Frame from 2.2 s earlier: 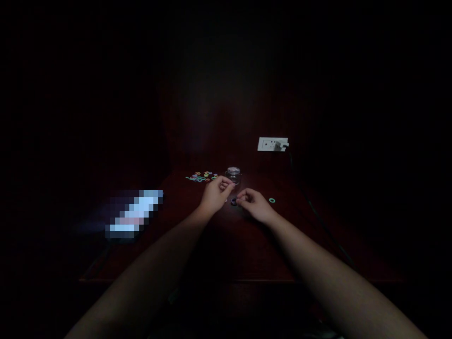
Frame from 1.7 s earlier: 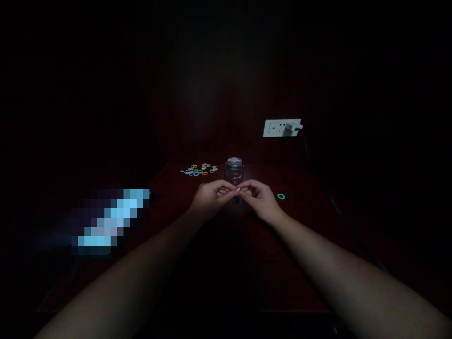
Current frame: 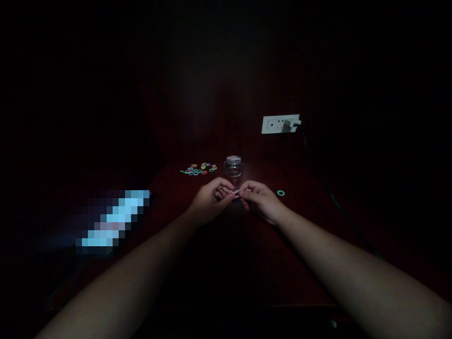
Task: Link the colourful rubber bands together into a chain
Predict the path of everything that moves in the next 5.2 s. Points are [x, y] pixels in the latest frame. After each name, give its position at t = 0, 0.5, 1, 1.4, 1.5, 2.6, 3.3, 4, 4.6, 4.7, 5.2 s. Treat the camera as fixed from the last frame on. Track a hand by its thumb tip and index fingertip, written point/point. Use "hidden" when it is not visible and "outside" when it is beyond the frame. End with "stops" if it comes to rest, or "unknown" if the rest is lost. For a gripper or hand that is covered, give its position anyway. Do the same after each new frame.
right hand: [239, 193]/[241, 195] [239, 196]/[241, 199] [238, 199]/[238, 188] [238, 196]/[235, 191] [238, 197]/[235, 192] [238, 195]/[238, 195] [237, 199]/[238, 198] [239, 195]/[240, 200] [238, 198]/[240, 204] stops

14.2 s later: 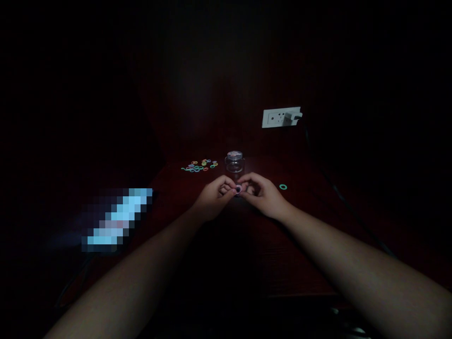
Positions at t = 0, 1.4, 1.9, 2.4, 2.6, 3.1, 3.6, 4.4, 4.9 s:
right hand: [241, 195]/[238, 185] [241, 195]/[239, 191] [240, 193]/[241, 192] [242, 192]/[242, 192] stops

